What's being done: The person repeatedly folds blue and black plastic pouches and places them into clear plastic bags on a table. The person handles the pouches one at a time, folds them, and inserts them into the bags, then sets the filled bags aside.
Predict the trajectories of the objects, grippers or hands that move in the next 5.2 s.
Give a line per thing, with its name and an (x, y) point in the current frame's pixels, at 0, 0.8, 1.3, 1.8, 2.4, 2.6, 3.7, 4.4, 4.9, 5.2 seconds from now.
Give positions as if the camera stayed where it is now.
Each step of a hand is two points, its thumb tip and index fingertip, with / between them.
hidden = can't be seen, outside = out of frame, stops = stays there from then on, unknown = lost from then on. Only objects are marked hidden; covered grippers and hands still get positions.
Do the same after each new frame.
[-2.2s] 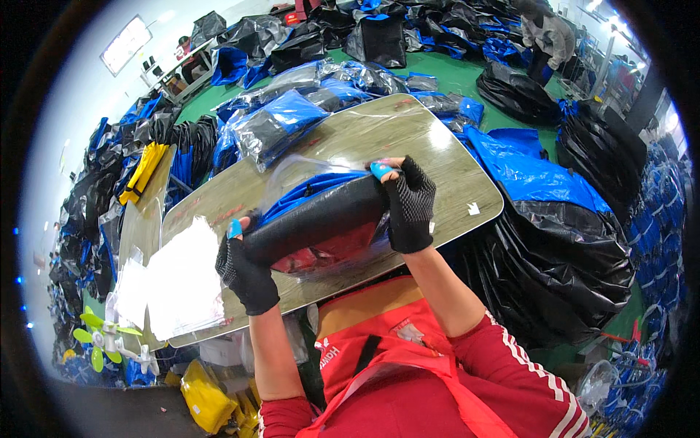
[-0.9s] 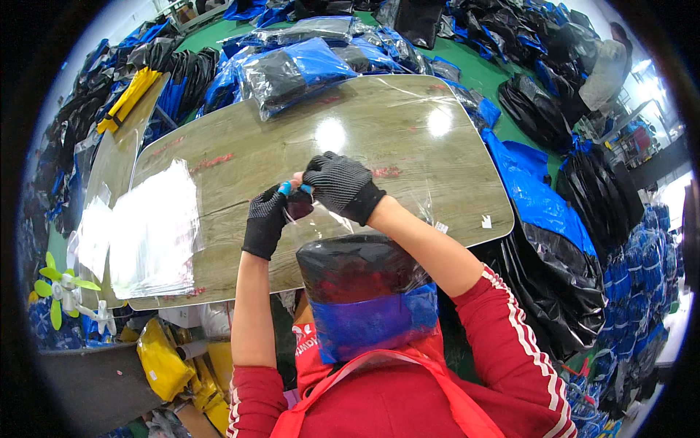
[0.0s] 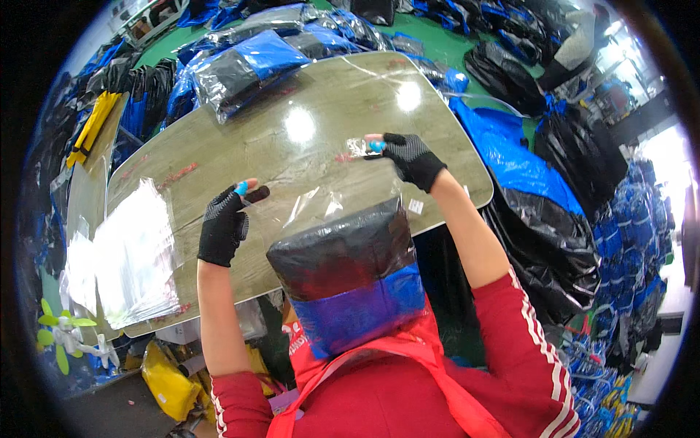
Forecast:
folded blue and black pouch in clear bag: (348, 274) (365, 272) (294, 54) hidden hidden hidden hidden hidden hidden hidden
large blue and black plastic pouch: (530, 203) (530, 203) (530, 203) (536, 201) (425, 206) (416, 209) (274, 192) (287, 187) (303, 208) (304, 202)
left hand: (237, 190)/(253, 186) (311, 251)/(288, 225) (218, 95)/(232, 90) (273, 207)/(290, 207) (243, 148)/(253, 148) (218, 171)/(224, 169) (330, 195)/(317, 157) (339, 209)/(306, 161) (341, 205)/(320, 158) (344, 205)/(329, 159)
right hand: (394, 138)/(383, 138) (402, 235)/(410, 201) (544, 111)/(547, 113) (522, 151)/(523, 154) (535, 256)/(562, 247) (539, 204)/(571, 195) (425, 115)/(424, 113) (410, 53)/(417, 56) (472, 164)/(477, 158) (445, 108)/(448, 88)

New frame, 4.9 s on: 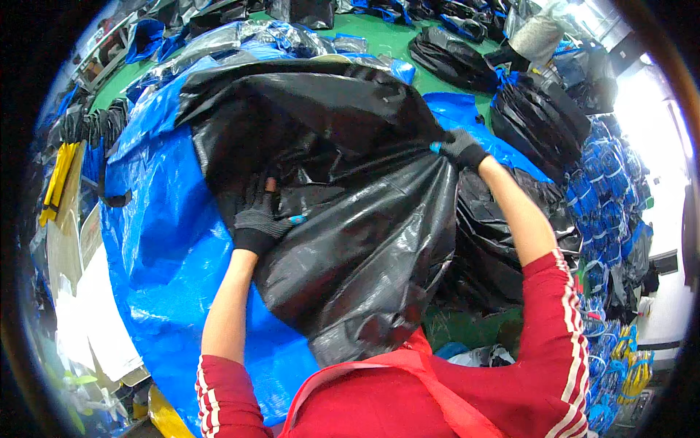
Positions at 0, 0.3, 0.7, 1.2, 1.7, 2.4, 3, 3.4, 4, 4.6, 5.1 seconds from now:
large blue and black plastic pouch: (262, 230) (260, 225) (254, 222) (266, 222) (263, 261) (284, 238) (299, 238) (260, 228) (240, 184) (257, 207) (264, 180)
left hand: (298, 219)/(270, 176) (302, 219)/(279, 176) (304, 219)/(280, 177) (299, 217)/(283, 179) (174, 379)/(148, 386) (368, 247)/(383, 225) (299, 227)/(293, 201) (227, 247)/(226, 228) (90, 226)/(91, 215) (275, 254)/(254, 214) (252, 119)/(275, 117)
right hand: (423, 153)/(428, 145) (384, 102)/(384, 81) (341, 111)/(349, 88) (382, 191)/(371, 163) (371, 170)/(375, 151) (445, 212)/(452, 213) (423, 191)/(422, 151) (334, 163)/(326, 134) (349, 147)/(345, 120) (287, 52)/(289, 44) (311, 111)/(306, 87)

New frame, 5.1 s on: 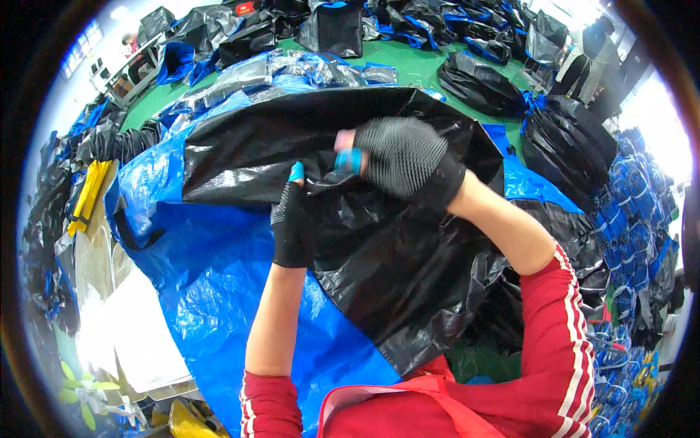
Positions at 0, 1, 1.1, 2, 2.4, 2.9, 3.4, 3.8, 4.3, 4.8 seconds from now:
large blue and black plastic pouch: (306, 246) (293, 227) (296, 231) (294, 254) (282, 233) (316, 261) (320, 264) (323, 266) (321, 245) (333, 253)
left hand: (291, 174)/(313, 170) (339, 258)/(330, 222) (340, 259)/(332, 223) (321, 319)/(299, 287) (301, 272)/(286, 239) (261, 345)/(241, 324) (333, 388)/(330, 366) (306, 308)/(283, 273) (370, 246)/(354, 205) (350, 245)/(346, 209)
right hand: (350, 170)/(343, 143) (373, 75)/(377, 57) (399, 81)/(409, 67) (291, 86)/(302, 78) (297, 77)/(288, 57) (416, 271)/(387, 244) (419, 285)/(388, 268) (371, 203)/(356, 161) (383, 204)/(379, 182) (397, 236)/(392, 197)

